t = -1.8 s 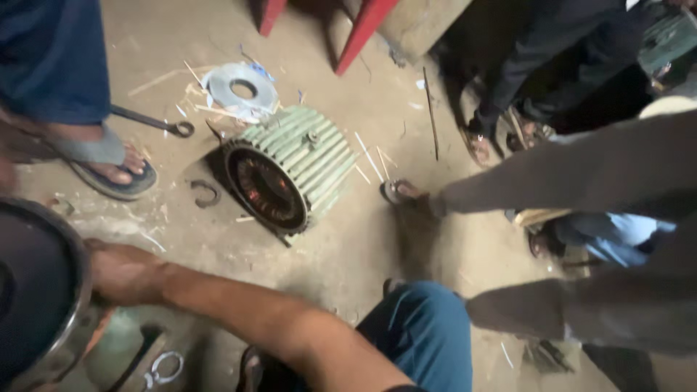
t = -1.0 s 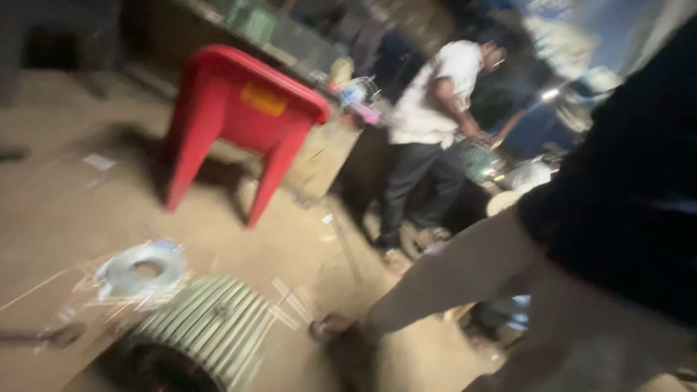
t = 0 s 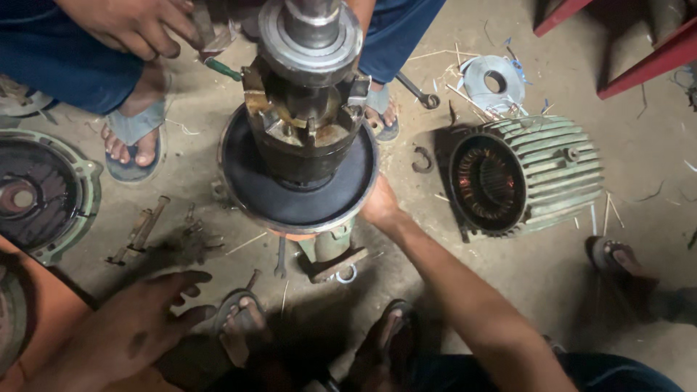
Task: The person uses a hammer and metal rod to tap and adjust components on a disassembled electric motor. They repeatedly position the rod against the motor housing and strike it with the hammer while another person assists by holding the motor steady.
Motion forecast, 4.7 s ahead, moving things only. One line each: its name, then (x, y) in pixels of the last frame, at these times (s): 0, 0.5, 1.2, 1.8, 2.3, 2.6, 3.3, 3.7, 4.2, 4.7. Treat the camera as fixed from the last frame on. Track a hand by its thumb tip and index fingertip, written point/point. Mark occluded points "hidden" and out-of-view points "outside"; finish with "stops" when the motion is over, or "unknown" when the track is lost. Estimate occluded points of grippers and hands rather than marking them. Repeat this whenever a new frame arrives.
left hand: (195, 314)/(199, 282) (198, 317)/(200, 275) (167, 333)/(163, 307) (155, 342)/(134, 323) (161, 322)/(148, 297) (170, 310)/(165, 281) (164, 300)/(153, 287) (169, 312)/(163, 295) (153, 319)/(136, 315) (139, 327)/(115, 310)
right hand: (342, 185)/(340, 171) (336, 184)/(336, 171) (327, 200)/(335, 159) (331, 200)/(333, 176) (325, 190)/(333, 170) (338, 192)/(343, 170) (334, 190)/(336, 162) (337, 188)/(338, 164) (334, 201)/(336, 181) (378, 203)/(381, 191)

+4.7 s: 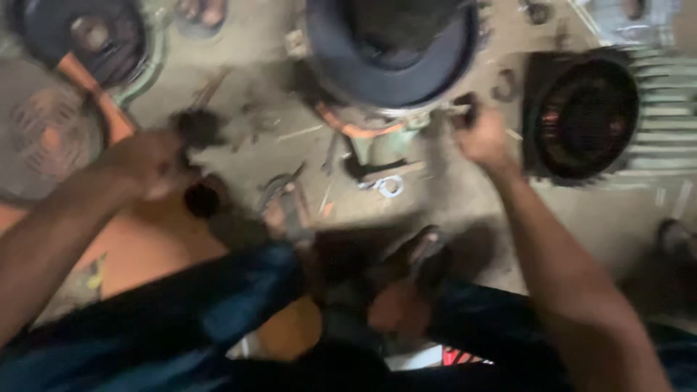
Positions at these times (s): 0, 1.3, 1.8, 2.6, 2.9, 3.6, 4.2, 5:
steel hammer: hidden hidden hidden (351, 244) (361, 223) (423, 192) (444, 152) (439, 148)
short metal rod: hidden hidden hidden hidden hidden hidden (235, 90) (255, 132)
left hand: (199, 182)/(179, 162) (215, 163)/(207, 148) (217, 155)/(204, 131) (222, 150)/(212, 126) (226, 144)/(217, 121) (239, 137)/(235, 112) (243, 139)/(238, 124) (255, 148)/(246, 132)
right hand: (450, 117)/(457, 104) (361, 306)/(370, 296) (357, 299)/(374, 288) (346, 261)/(356, 243) (353, 233)/(351, 226) (402, 209)/(411, 207) (435, 158)/(443, 147) (435, 158)/(441, 145)

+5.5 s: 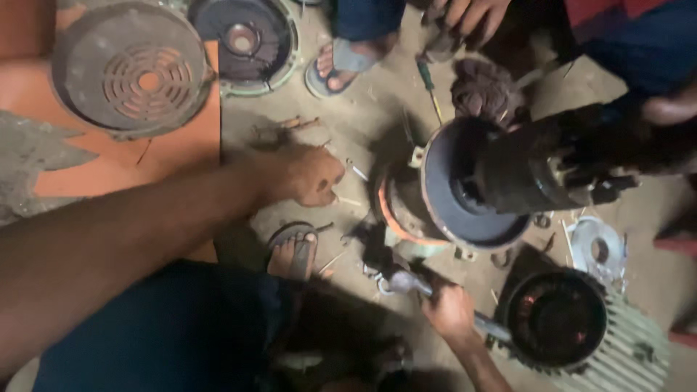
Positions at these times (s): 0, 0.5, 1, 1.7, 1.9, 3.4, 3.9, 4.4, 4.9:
steel hammer: (427, 292) (444, 288) (436, 301) (379, 267) (391, 267) (382, 281) (377, 260) (383, 270) (379, 267)
short metal rod: hidden hidden hidden (406, 121) (419, 155) (403, 163) (382, 134) (369, 135) (362, 139)
left hand: (323, 199)/(323, 184) (320, 201)/(315, 190) (334, 196)/(332, 184) (417, 138)/(385, 133) (423, 162)/(392, 167) (401, 166)/(394, 161) (389, 144)/(385, 137) (378, 144)/(373, 137) (377, 151)/(374, 143)
right hand: (425, 294)/(430, 278) (439, 288)/(446, 278) (431, 302)/(441, 288) (366, 284)/(364, 295) (379, 268)/(372, 278) (367, 301)/(372, 296) (363, 278)/(363, 278) (371, 281)/(362, 290) (366, 285)/(364, 284)

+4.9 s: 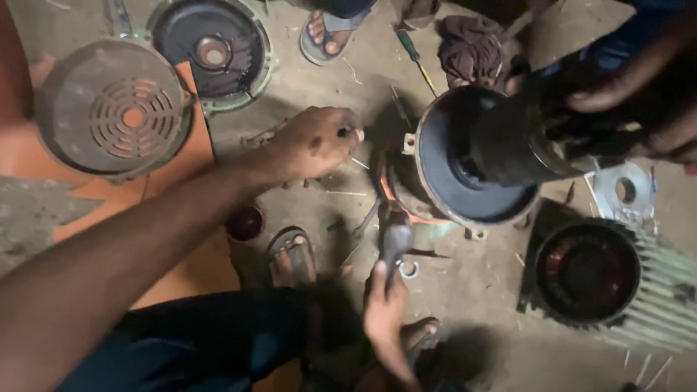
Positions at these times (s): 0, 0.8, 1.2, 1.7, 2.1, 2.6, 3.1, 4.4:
steel hammer: (393, 250) (422, 254) (412, 257) (425, 250) (385, 232) (371, 248) (372, 261) (382, 258)
short metal rod: (346, 132) (339, 125) (325, 123) (320, 121) hidden hidden hidden hidden
left hand: (364, 141)/(360, 133) (355, 132)/(350, 131) (344, 129)/(338, 131) (336, 127)/(334, 125) (333, 127)/(328, 99) (321, 125)/(315, 103) (330, 130)/(331, 118) (328, 101)/(323, 96)
right hand: (383, 271)/(382, 268) (393, 269)/(403, 269) (392, 284)/(402, 278) (393, 279)/(396, 276) (376, 248)/(370, 258) (367, 265)/(368, 270) (355, 300)/(353, 301) (354, 292)/(356, 304)

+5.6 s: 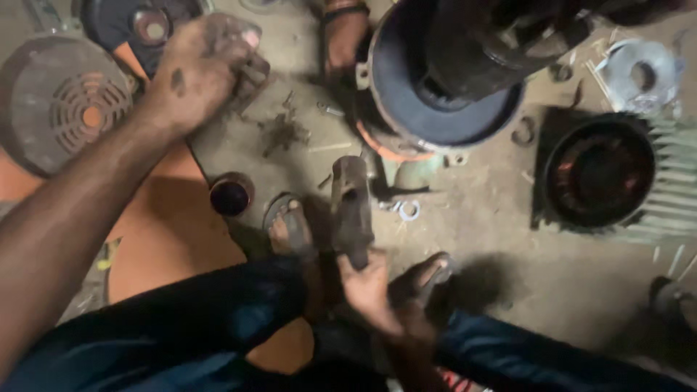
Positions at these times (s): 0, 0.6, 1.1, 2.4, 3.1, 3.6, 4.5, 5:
steel hammer: (352, 212) (409, 199) (359, 201) (367, 229) (387, 251) (343, 239) (359, 219) (358, 207)
left hand: (256, 43)/(262, 40) (247, 39)/(252, 32) (267, 60)/(266, 59) (269, 59)/(272, 71) (254, 35)/(258, 52) (229, 5)/(240, 3) (288, 77)/(280, 72) (224, 104)/(213, 85)
right hand: (346, 256)/(353, 256) (364, 233)/(371, 242) (351, 243)/(356, 247) (354, 249)/(359, 241) (351, 235)/(358, 234) (330, 240)/(332, 240) (365, 259)/(377, 264) (365, 249)/(375, 259)

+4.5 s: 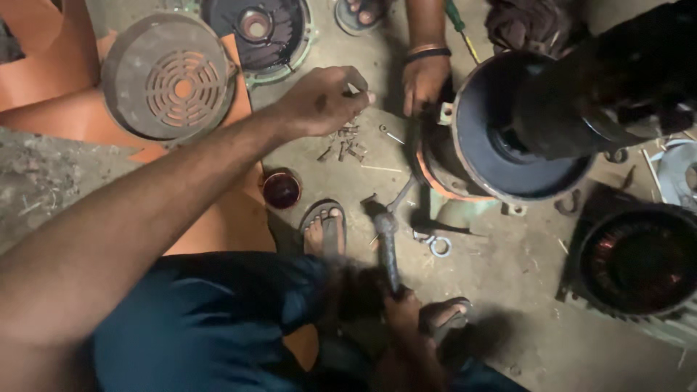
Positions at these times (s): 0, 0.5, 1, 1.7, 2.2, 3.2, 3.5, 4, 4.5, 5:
steel hammer: (389, 245) (392, 233) (388, 228) (384, 247) (376, 242) (378, 250) (372, 262) stops
cut orange gasket sheet: (147, 150) (147, 150) (147, 150) (147, 150) (133, 138) (176, 154) stops
left hand: (377, 100)/(367, 94) (306, 109)/(300, 90) (232, 124)/(218, 104) (254, 179)/(258, 157) (208, 169)/(219, 160) (301, 195)/(303, 181) (304, 141)/(311, 122) (376, 149)/(373, 138) (359, 167)/(362, 165) (375, 157)/(374, 154)
right hand: (381, 286)/(390, 294) (384, 276)/(391, 289) (381, 277)/(392, 272) (388, 301)/(392, 302) (385, 273)/(388, 275) (372, 284)/(383, 274) (361, 294)/(370, 287) (427, 196)/(443, 177) (422, 187)/(437, 156) (416, 200)/(427, 182)

